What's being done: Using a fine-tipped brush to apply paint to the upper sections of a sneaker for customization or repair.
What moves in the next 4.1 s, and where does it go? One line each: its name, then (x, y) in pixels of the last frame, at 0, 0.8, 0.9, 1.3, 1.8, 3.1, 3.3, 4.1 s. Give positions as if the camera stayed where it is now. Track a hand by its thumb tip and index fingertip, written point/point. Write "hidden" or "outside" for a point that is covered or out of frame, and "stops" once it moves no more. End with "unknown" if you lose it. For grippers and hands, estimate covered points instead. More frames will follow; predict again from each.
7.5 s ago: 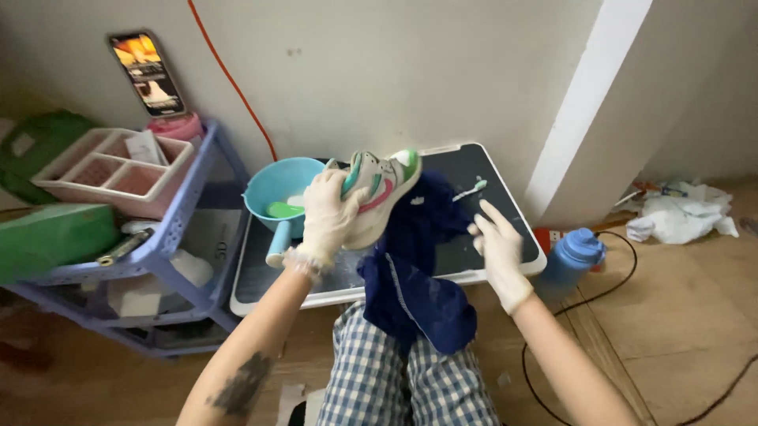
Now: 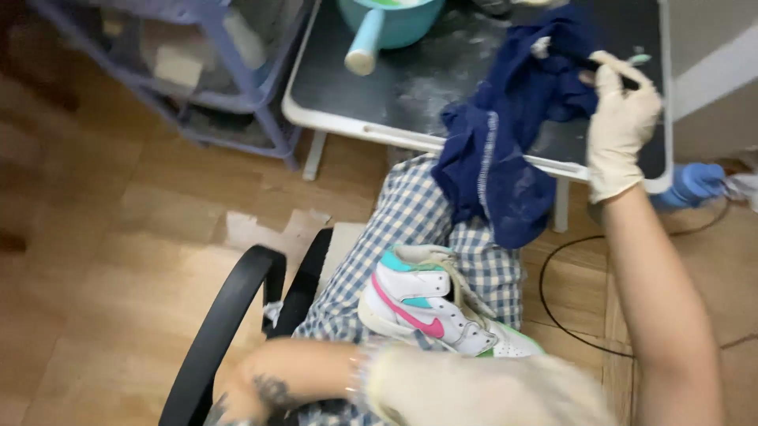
black tweezers: (589, 64) (504, 293) (498, 308) (494, 341) (523, 395) (513, 410) (510, 399) (505, 372)
small white cotton wad: (541, 47) (458, 279) (454, 296) (447, 350) (459, 369) (459, 380) (455, 375) (445, 369)
left hand: outside (446, 317)/(456, 274) (448, 319)/(461, 290) (452, 348)/(458, 343) (458, 346)/(454, 356) (463, 380)/(454, 379) (466, 380)/(458, 381) (463, 383)/(467, 370)
right hand: (603, 66)/(595, 57) (534, 292)/(512, 282) (529, 306)/(507, 298) (530, 340)/(502, 334) (567, 422)/(552, 392) outside/(546, 418) outside/(547, 401) (541, 379)/(529, 354)

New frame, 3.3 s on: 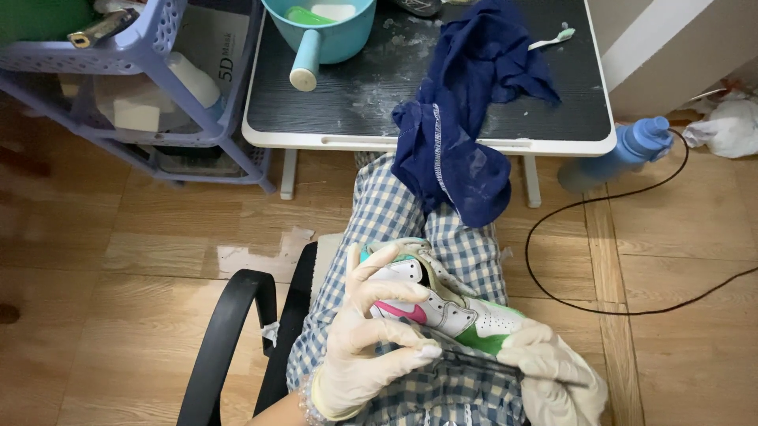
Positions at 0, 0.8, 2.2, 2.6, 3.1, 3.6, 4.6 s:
black tweezers: (488, 366) (496, 347) (487, 347) (486, 331) (489, 346) (493, 365) (508, 345)
small white cotton wad: (429, 351) (430, 352) (439, 331) (434, 331) (427, 330) (419, 329) (455, 308)
left hand: (430, 350)/(425, 353) (431, 354)/(431, 341) (428, 351)/(433, 348) (421, 347)/(431, 347) (420, 325)/(427, 335) (409, 324)/(423, 333) (430, 328)/(397, 238)
right hand: (545, 385)/(522, 361) (529, 347)/(516, 326) (524, 345)/(511, 335) (526, 340)/(509, 330) (536, 373)/(512, 343) (526, 400)/(515, 359) (528, 358)/(515, 338)

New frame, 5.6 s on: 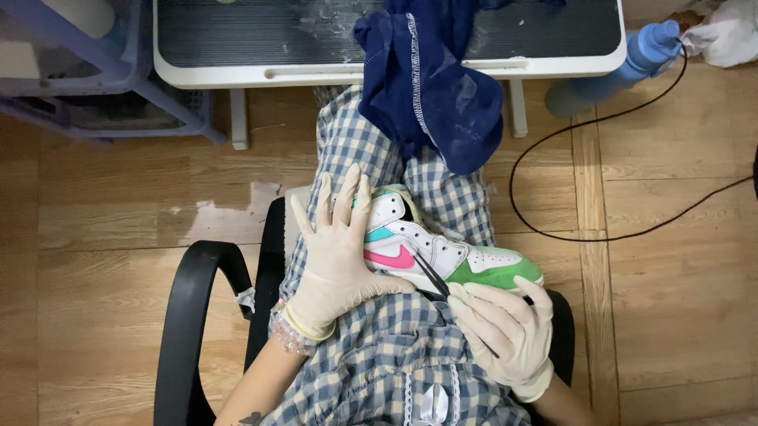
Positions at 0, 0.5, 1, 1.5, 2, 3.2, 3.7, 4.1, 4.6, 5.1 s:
white sneaker with pink swoosh: (434, 253) (428, 251) (428, 252) (428, 254) (425, 252) (409, 251) (399, 243) (397, 242) (396, 245) (401, 248)
black tweezers: (448, 293) (449, 292) (458, 296) (463, 301) (457, 297) (450, 282) (419, 270) (382, 268) (417, 274) (437, 268)
small white cotton wad: (410, 250) (412, 245) (419, 247) (423, 255) (410, 253) (402, 244) (365, 238) (343, 233) (367, 231) (392, 229)
left hand: (419, 292)/(365, 179) (419, 292)/(364, 177) (418, 293)/(366, 179) (418, 293)/(365, 177) (417, 294)/(366, 179) (410, 289)/(325, 193) stops
right hand: (465, 316)/(456, 302) (464, 312)/(455, 297) (471, 314)/(460, 296) (477, 322)/(467, 301) (470, 316)/(461, 298) (465, 298)/(457, 277) (431, 288)/(425, 264) (395, 282)/(386, 262) (413, 287)/(406, 263) (448, 282)/(439, 259)

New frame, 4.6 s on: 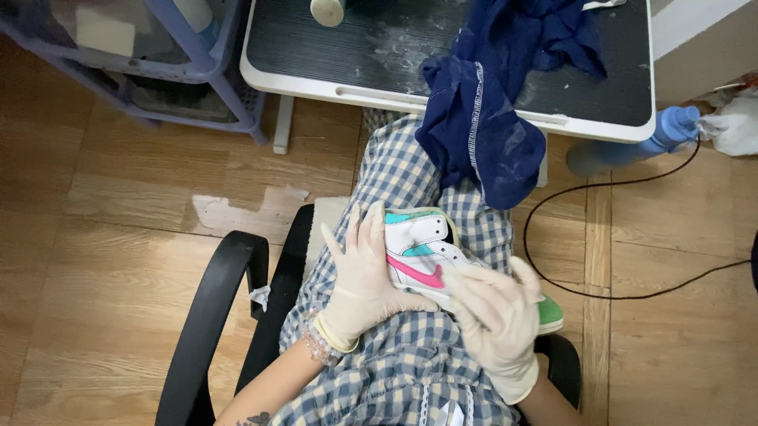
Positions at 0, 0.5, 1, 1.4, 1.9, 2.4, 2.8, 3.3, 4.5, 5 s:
white sneaker with pink swoosh: (434, 263) (438, 266) (441, 267) (447, 271) (438, 271) (436, 266) (433, 266) stops
black tweezers: (459, 290) (479, 287) (509, 297) (493, 309) (484, 284) (468, 264) (471, 257) (478, 280) (468, 292) (461, 294)
small white cotton wad: (415, 244) (439, 246) (437, 245) (435, 244) (433, 242) (415, 272) stops
left hand: (439, 309)/(380, 207) (440, 309)/(379, 206) (437, 303)/(391, 205) (414, 240)/(421, 226) (403, 220)/(412, 227) (398, 217)/(406, 226) stops
right hand: (454, 301)/(450, 279) (488, 302)/(481, 279) (508, 300)/(502, 279) (490, 323)/(477, 295) (503, 303)/(488, 277) (479, 275)/(470, 253) (484, 262)/(475, 246) (490, 287)/(480, 266) (483, 303)/(474, 289) (487, 315)/(469, 297)

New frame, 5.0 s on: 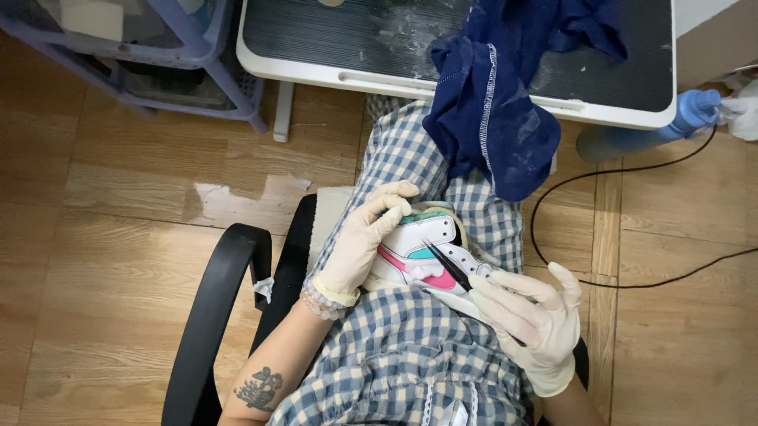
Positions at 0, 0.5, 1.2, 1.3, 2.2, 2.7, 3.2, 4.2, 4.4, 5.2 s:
white sneaker with pink swoosh: (438, 264) (438, 265) (440, 267) (440, 267) (441, 268) (441, 268) (446, 260) (465, 276) stops
black tweezers: (471, 290) (479, 291) (487, 290) (488, 292) (490, 295) (490, 277) (480, 243) (569, 354) (552, 356) (551, 362)
left hand: (402, 208)/(410, 218) (402, 208)/(411, 218) (403, 210)/(411, 219) (403, 210)/(412, 219) (400, 218)/(408, 229) (378, 222)/(387, 233) (398, 232)/(394, 197) (431, 313)/(424, 291) stops
right hand: (499, 311)/(480, 293) (494, 306)/(484, 289) (507, 306)/(491, 284) (506, 306)/(491, 285) (510, 312)/(495, 290) (507, 284)/(491, 258) (499, 258)/(487, 237) (573, 361)/(555, 347) (554, 358)/(533, 347) (560, 367)/(538, 359)

